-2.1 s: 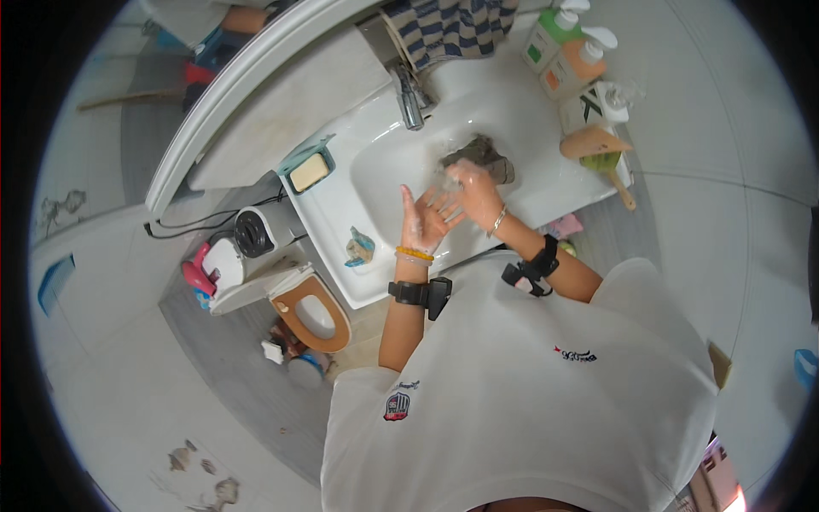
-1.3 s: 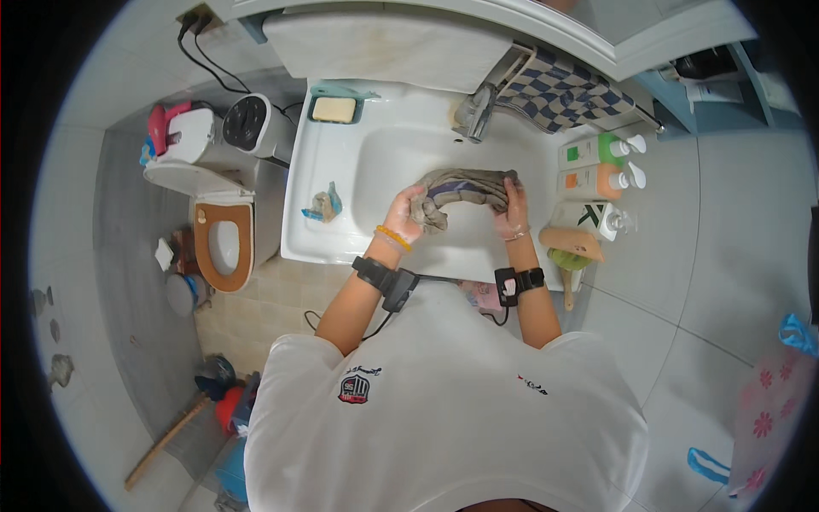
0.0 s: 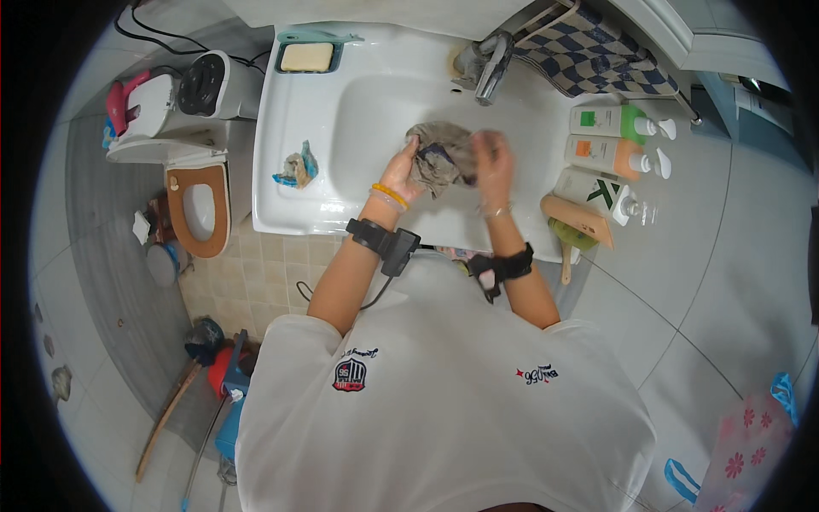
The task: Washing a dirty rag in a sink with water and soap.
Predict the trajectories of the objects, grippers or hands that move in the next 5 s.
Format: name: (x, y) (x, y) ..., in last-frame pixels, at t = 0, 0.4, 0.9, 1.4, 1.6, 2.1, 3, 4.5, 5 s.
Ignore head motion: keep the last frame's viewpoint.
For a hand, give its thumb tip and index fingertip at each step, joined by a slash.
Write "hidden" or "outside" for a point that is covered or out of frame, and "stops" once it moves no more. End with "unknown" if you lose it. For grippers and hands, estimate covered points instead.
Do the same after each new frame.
gray-brown rag: (442, 155) (437, 144) (456, 167) (426, 151) (445, 154) (460, 152) (429, 164) (437, 155) (416, 151)
left hand: (420, 134)/(442, 136) (431, 127)/(444, 137) (461, 146)/(462, 151) (422, 143)/(444, 139) (396, 150)/(409, 150) (361, 144)/(353, 144) (411, 142)/(417, 144) (390, 146)/(407, 144) (409, 141)/(419, 145)
right hand: (477, 139)/(477, 136) (435, 134)/(443, 146) (465, 126)/(464, 131) (491, 151)/(472, 150) (479, 154)/(469, 143) (538, 151)/(547, 145) (427, 134)/(432, 144) (486, 149)/(475, 139) (428, 134)/(434, 138)

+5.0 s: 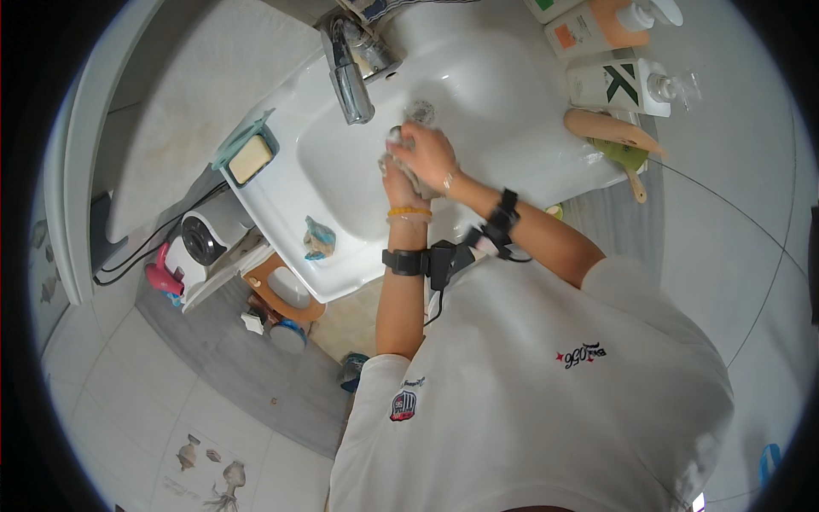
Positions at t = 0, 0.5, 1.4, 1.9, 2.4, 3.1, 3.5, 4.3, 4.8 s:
gray-brown rag: (401, 160) (402, 164) (393, 164) (399, 148) (425, 115) (400, 112) (335, 146) (414, 142) (397, 140)
chrome faucet lever: (377, 64) (377, 64) (377, 64) (380, 67) (384, 80) stops
left hand: (389, 154)/(403, 148) (391, 160)/(409, 155) (381, 158)/(400, 144) (367, 150)/(388, 131) (392, 101)/(414, 93) (375, 100)/(391, 91) (305, 153)/(318, 134) (399, 157)/(404, 135) (362, 132)/(380, 120)
right hand: (390, 146)/(403, 141) (392, 165)/(402, 154) (384, 163)/(391, 149) (381, 110)/(363, 83) (457, 103)/(461, 93) (422, 104)/(429, 103) (355, 107)/(369, 103) (359, 184)/(356, 168) (410, 105)/(407, 105)

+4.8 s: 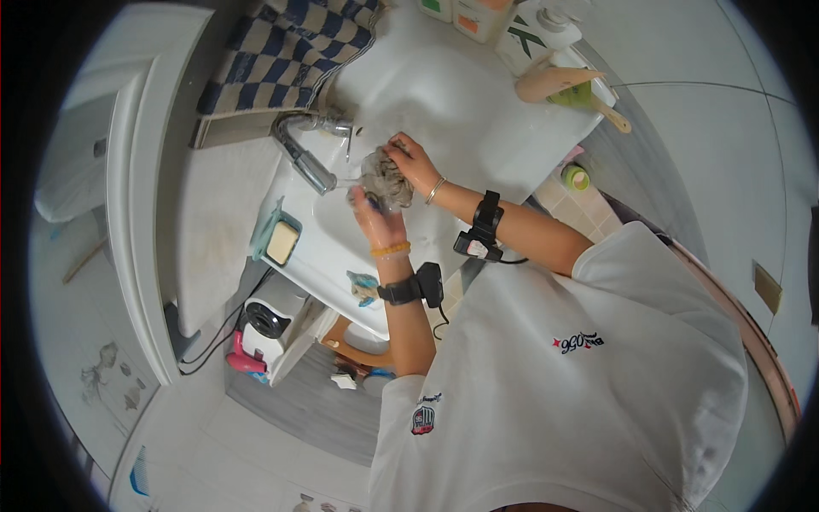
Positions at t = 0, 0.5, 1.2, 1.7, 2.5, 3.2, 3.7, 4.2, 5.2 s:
gray-brown rag: (385, 182) (358, 185) (389, 185) (404, 177) (405, 171) (390, 184) (398, 172) (386, 182) (385, 178)
left hand: (353, 188)/(366, 172) (347, 189)/(348, 184) (367, 183)/(366, 176) (347, 197)/(357, 187) (375, 169)/(392, 153) (347, 190)/(384, 156) (344, 184)/(381, 152) (419, 160)/(408, 146) (380, 165)/(388, 151)
right hand: (381, 149)/(381, 150) (342, 189)/(355, 178) (372, 172)/(378, 163) (441, 136)/(440, 118) (377, 152)/(388, 133) (415, 156)/(409, 140) (428, 120)/(419, 118) (377, 207)/(375, 183) (369, 208)/(366, 188)

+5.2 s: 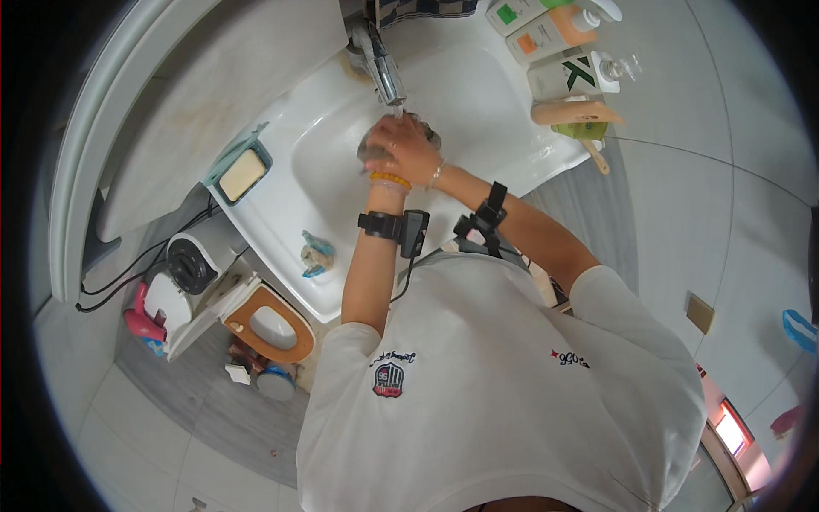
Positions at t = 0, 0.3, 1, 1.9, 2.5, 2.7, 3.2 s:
gray-brown rag: (390, 141) (410, 136) (383, 136) (379, 149) (394, 141) (371, 153) (349, 142)
left hand: (385, 129)/(399, 119) (378, 132)/(391, 123) (345, 161)/(321, 137) (371, 134)/(386, 126) (347, 137)/(371, 123) (355, 137)/(378, 122) (373, 138)/(392, 133)
right hand: (369, 162)/(373, 142) (408, 107)/(418, 102) (460, 126)/(446, 105) (362, 180)/(354, 156) (396, 151)/(405, 129) (360, 172)/(362, 139) (350, 155)/(354, 138)

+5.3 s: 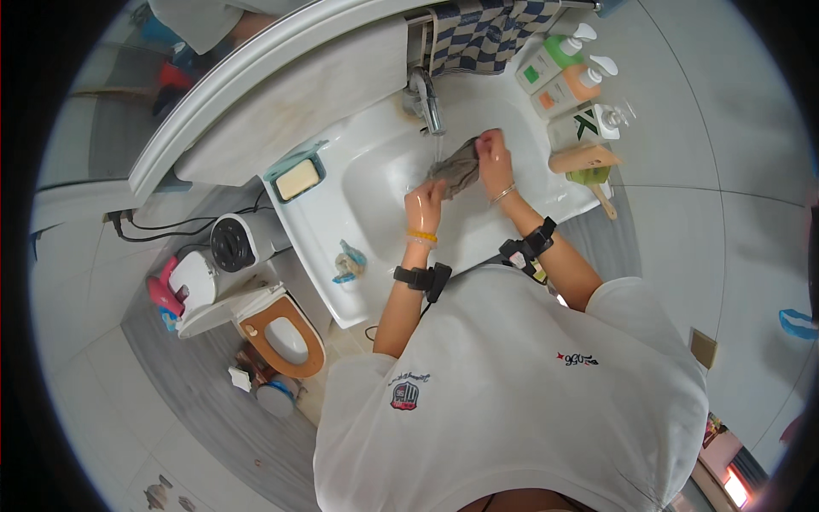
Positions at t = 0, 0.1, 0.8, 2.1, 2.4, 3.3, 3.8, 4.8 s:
gray-brown rag: (457, 169) (466, 166) (463, 133) (579, 119) (570, 124) (446, 216) (409, 212) (456, 193)
chrome faucet lever: (420, 109) (420, 109) (420, 109) (420, 109) (420, 109) (420, 109) (438, 115) (440, 115)
left hand: (441, 182)/(442, 191) (439, 194)/(435, 199) (461, 138)/(468, 125) (568, 96)/(592, 98) (560, 99)/(584, 101) (431, 201)/(456, 199) (390, 203)/(411, 196) (425, 217)/(420, 199)
right hand: (475, 144)/(478, 139) (491, 126)/(496, 123) (504, 177)/(502, 171) (613, 129)/(612, 116) (610, 130)/(606, 115) (482, 157)/(470, 153) (437, 128)/(430, 131) (473, 194)/(465, 188)

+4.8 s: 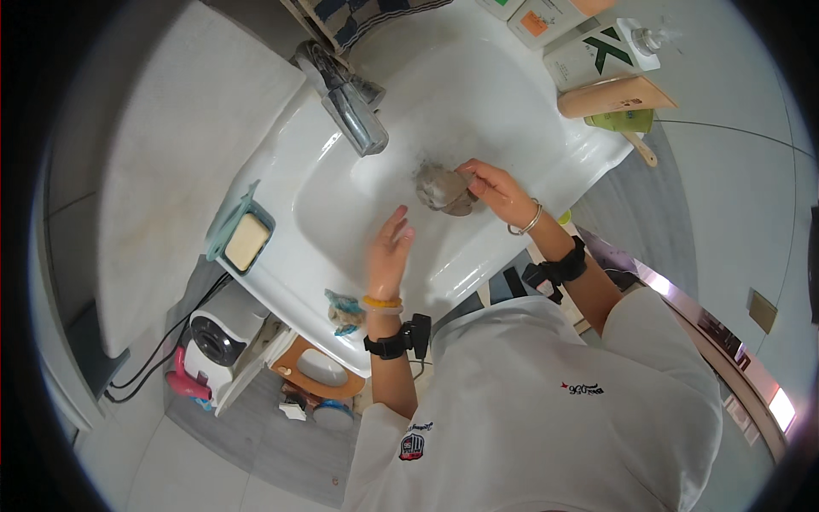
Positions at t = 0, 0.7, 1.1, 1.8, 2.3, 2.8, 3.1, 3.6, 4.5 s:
gray-brown rag: (445, 189) (410, 222) (431, 228) (422, 202) (408, 198) (436, 217) (442, 219) (438, 220) (428, 233)
left hand: (414, 232)/(401, 206) (399, 246)/(394, 235) (404, 263)/(396, 253) (371, 233)/(376, 210) (386, 201)/(400, 184) (397, 199)/(414, 188) (408, 203)/(421, 192) (389, 275)/(377, 257) (391, 203)/(406, 196)
right hand: (468, 185)/(455, 179) (444, 239)/(434, 224) (482, 226)/(480, 209) (479, 167)/(473, 167) (392, 213)/(416, 216) (405, 191)/(422, 195) (426, 174)/(442, 174) (503, 194)/(498, 185) (395, 201)/(404, 203)

